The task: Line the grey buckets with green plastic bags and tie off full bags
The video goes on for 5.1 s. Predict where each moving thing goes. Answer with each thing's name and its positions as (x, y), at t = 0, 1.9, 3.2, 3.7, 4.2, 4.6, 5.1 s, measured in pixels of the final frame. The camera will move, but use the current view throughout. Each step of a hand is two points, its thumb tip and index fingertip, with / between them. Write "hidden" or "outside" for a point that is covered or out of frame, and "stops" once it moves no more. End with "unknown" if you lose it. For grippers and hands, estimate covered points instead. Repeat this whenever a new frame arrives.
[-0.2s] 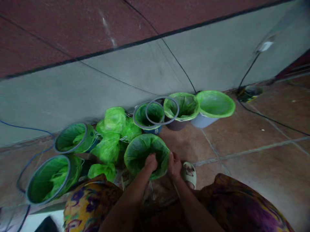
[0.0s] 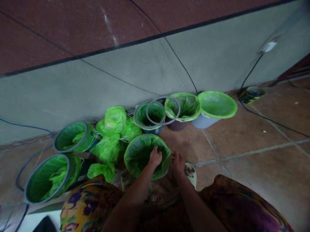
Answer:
left hand: (159, 152)/(158, 147) (161, 142)/(159, 143) (154, 137)/(156, 135) (136, 141)/(129, 135) (134, 144)/(136, 138) (139, 133)/(141, 134) (136, 144)/(139, 143)
right hand: (177, 152)/(172, 153) (166, 138)/(163, 141) (161, 140)/(159, 138) (162, 138)/(163, 133) (164, 148)/(166, 144) (151, 134)/(150, 133) (153, 142)/(151, 141)

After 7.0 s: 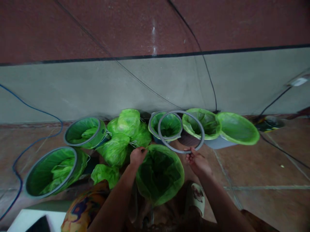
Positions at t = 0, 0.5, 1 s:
grey plastic bucket rim ring: (181, 131) (159, 168) (157, 170)
left hand: (146, 151)/(145, 151) (131, 152)/(137, 153) (135, 161)/(135, 159)
right hand: (191, 147)/(188, 150) (180, 178)/(178, 187) (177, 170)/(177, 176)

